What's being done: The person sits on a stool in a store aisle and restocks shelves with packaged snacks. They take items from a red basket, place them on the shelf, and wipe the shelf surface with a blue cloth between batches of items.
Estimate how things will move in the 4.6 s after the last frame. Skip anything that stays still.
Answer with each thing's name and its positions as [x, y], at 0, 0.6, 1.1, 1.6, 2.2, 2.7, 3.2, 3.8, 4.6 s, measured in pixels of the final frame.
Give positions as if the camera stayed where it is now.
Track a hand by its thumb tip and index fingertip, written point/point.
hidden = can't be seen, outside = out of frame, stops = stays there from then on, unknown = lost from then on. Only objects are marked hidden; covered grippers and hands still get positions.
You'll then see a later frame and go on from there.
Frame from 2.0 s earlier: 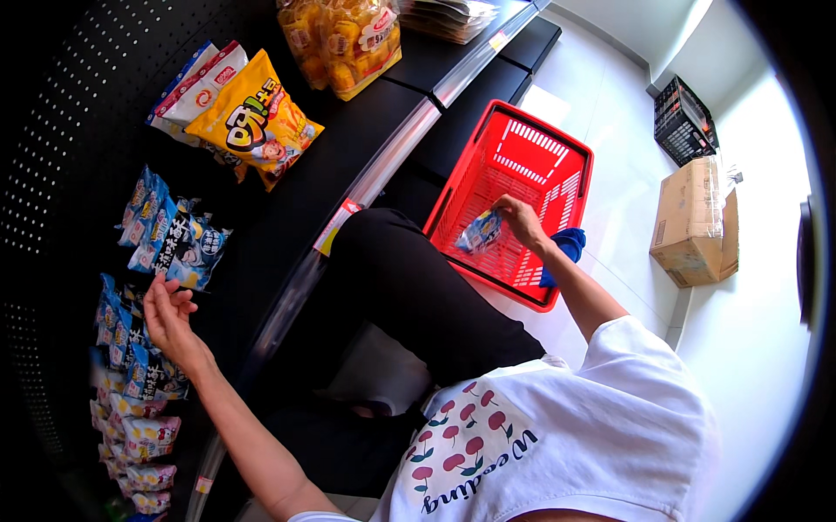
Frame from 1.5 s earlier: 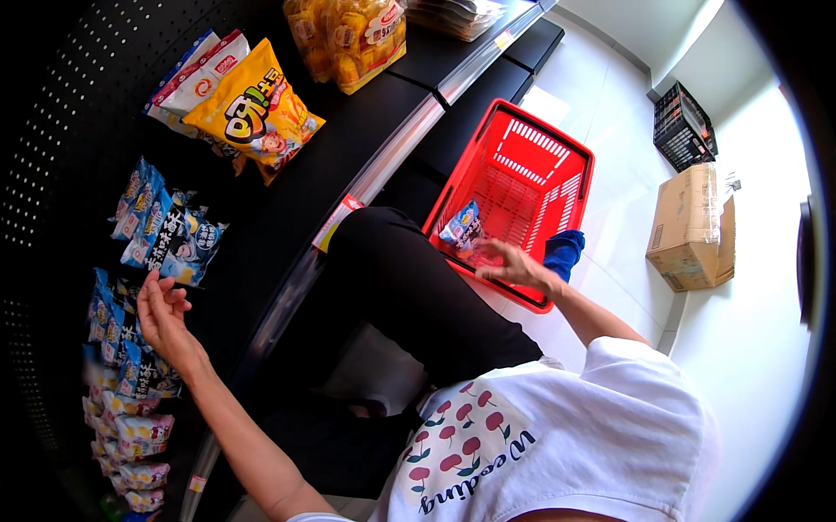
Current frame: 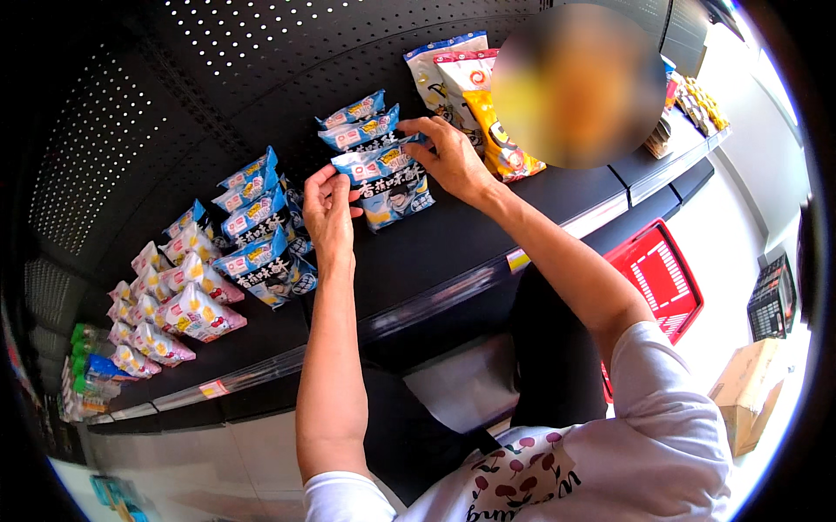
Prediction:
blue banana crisp snack bag: [387, 184] [612, 200] [604, 326] [609, 320] stops
blue banana crisp snack bag: [364, 137] [364, 137] [364, 137] [364, 137] [364, 137] [385, 173] [620, 208] [607, 348] hidden
left hand: [342, 175]/[337, 167] [341, 180]/[348, 173] [344, 193]/[348, 186] [341, 181]/[338, 175] [350, 164]/[330, 154] [339, 160]/[343, 153] [327, 176]/[339, 167] [341, 185]/[350, 183] [347, 170]/[328, 165]
right hand: [410, 148]/[404, 128] [651, 186]/[643, 169] [620, 318]/[617, 312] [612, 267]/[609, 253] [409, 123]/[409, 92] [414, 140]/[409, 132] [663, 195]/[660, 184] [622, 340]/[621, 332] [436, 175]/[434, 142]

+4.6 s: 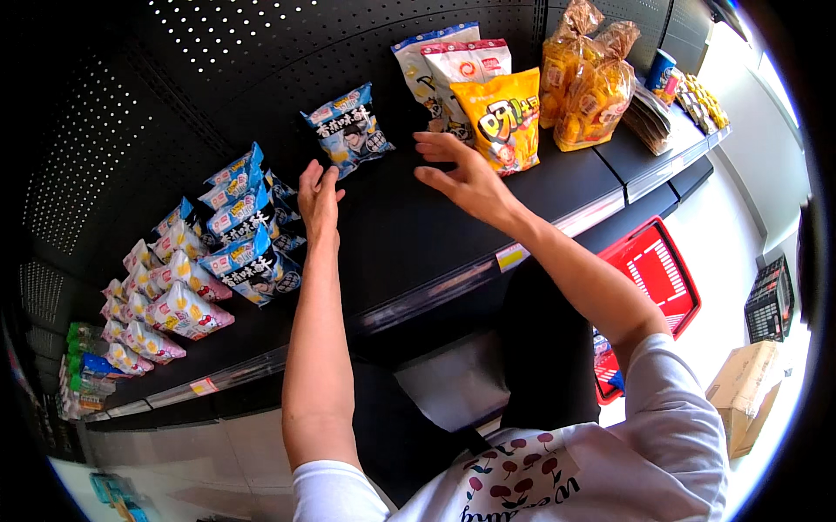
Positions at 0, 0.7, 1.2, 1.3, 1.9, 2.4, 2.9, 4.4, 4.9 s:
blue banana crisp snack bag: [347, 130] [360, 140] [376, 158] [371, 172] [465, 210] [644, 256] [625, 298] [619, 311] [619, 311]
blue cloth: [641, 369] [641, 369] [641, 369] [641, 369] [641, 369] [641, 369] [641, 369] [659, 264] [599, 197]
left hand: [333, 167]/[314, 161] [354, 175]/[329, 167] [382, 193]/[362, 175] [386, 203]/[362, 179] [454, 256]/[429, 200] [432, 218]/[421, 185] [441, 217]/[428, 191] [429, 216]/[427, 197] [437, 261]/[442, 251]
right hand: [421, 172]/[421, 138] [371, 166]/[393, 125] [386, 178]/[396, 141] [383, 186]/[389, 151] [482, 243]/[484, 192] [640, 272]/[652, 259] [620, 315]/[635, 307] [660, 265]/[662, 260] [599, 204]/[600, 187]

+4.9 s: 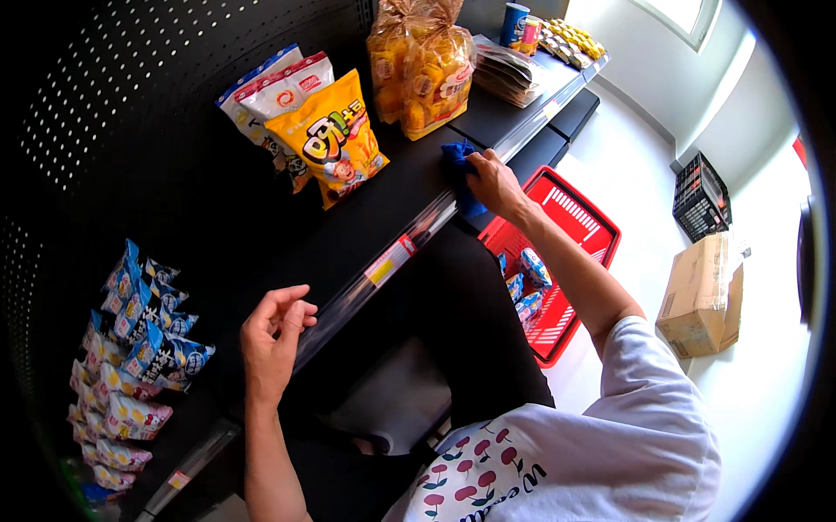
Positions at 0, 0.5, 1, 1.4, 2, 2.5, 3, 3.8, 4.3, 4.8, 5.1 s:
blue cloth: [462, 172] [367, 234] [263, 363] [234, 389] [359, 204] [418, 164] [378, 206] [269, 286] [217, 218] [191, 266] [230, 338]
left hand: [301, 303]/[305, 290] [396, 355]/[398, 343] [428, 388]/[425, 381] [430, 405]/[426, 389] [428, 404]/[423, 391] [431, 392]/[428, 381] [437, 401]/[433, 389] [401, 389]/[399, 373] [414, 405]/[404, 397] [407, 402]/[400, 402] [400, 405]/[398, 397]
right hand: [471, 177]/[467, 160] [398, 235]/[388, 216] [289, 350]/[277, 330] [252, 392]/[242, 377] [413, 177]/[413, 163] [454, 163]/[443, 151] [423, 201]/[409, 186] [325, 272]/[297, 261] [260, 204]/[243, 197] [228, 254]/[213, 249] [278, 316]/[258, 318]

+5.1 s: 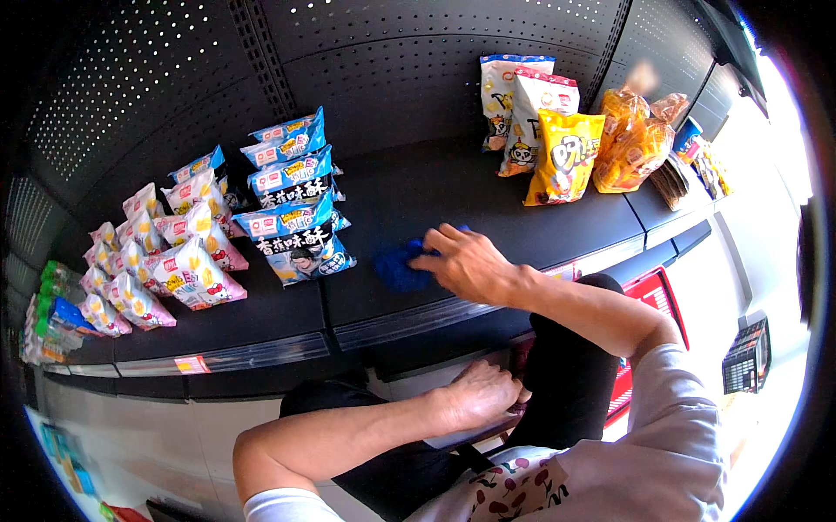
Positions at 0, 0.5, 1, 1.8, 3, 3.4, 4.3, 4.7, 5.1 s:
blue cloth: [406, 262] [418, 194] [468, 20] [404, 65] [418, 145] [411, 179] [585, 224] [560, 278] [539, 286]
left hand: [504, 401]/[501, 395] [501, 406]/[497, 401] [501, 399]/[496, 392] [507, 404]/[507, 399] [512, 402]/[506, 397] [506, 384]/[499, 382] [510, 354]/[507, 343] [559, 290]/[551, 293] [538, 284]/[517, 287]
right hand: [440, 270]/[417, 261] [441, 197]/[433, 184] [466, 18]/[470, 11] [421, 74]/[421, 57] [442, 146]/[432, 134] [433, 185]/[430, 170] [600, 223]/[584, 207] [585, 270]/[561, 247] [560, 284]/[543, 259]

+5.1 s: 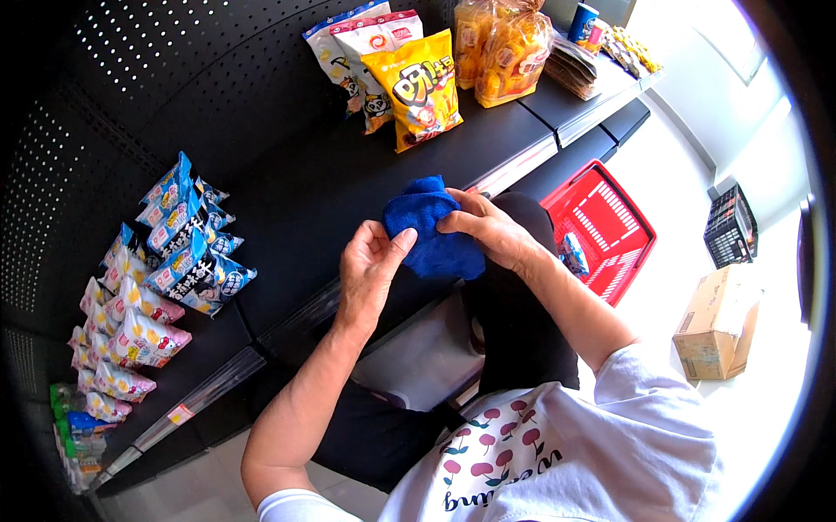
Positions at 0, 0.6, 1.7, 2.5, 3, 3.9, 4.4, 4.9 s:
blue banana crisp snack bag: [573, 254] [573, 254] [573, 254] [573, 254] [573, 254] [572, 251] [573, 252] [604, 210]
blue cloth: [431, 230] [415, 249] [424, 233] [621, 260] [597, 315] stops
left hand: [413, 231]/[398, 241] [392, 228]/[385, 234] [448, 279]/[423, 225] [418, 255]/[424, 246] [409, 249]/[415, 247] [404, 243]/[410, 241] [413, 241]/[416, 238] [421, 234]/[422, 225]
right hand: [439, 222]/[425, 200] [424, 234]/[430, 227] [416, 254]/[418, 250] [633, 246]/[625, 240] [613, 327]/[609, 326] [571, 265]/[583, 246] [576, 259]/[588, 256] [628, 220]/[622, 214]

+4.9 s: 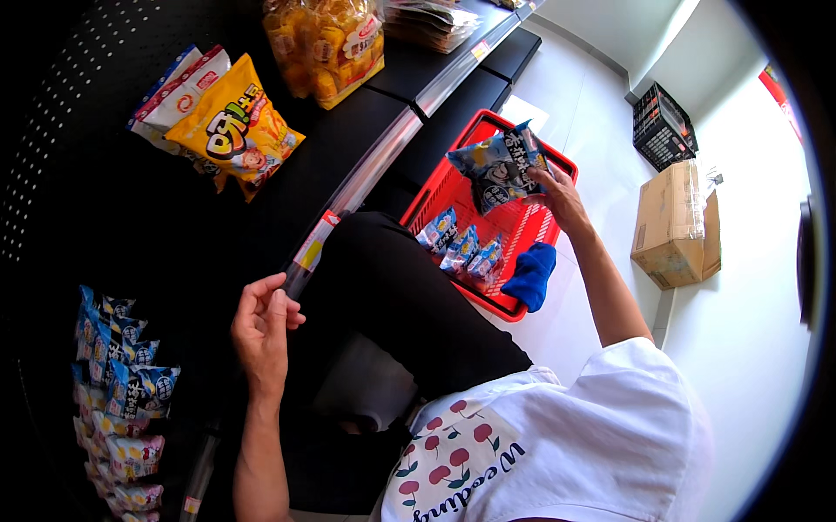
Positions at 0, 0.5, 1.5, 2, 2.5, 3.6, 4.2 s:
blue banana crisp snack bag: [502, 167] [289, 176] [156, 234] [140, 222] stops
left hand: [282, 290]/[285, 276] [272, 274]/[206, 203] [170, 263]/[151, 263] [149, 257]/[133, 255] [152, 254]/[133, 251] [155, 255]/[173, 254] [174, 256]/[192, 263]
right hand: [533, 169]/[526, 162] [342, 166]/[335, 124] [177, 246]/[184, 210] [163, 225]/[163, 193] [167, 217]/[161, 192] [248, 314]/[247, 309] [492, 254]/[482, 245]

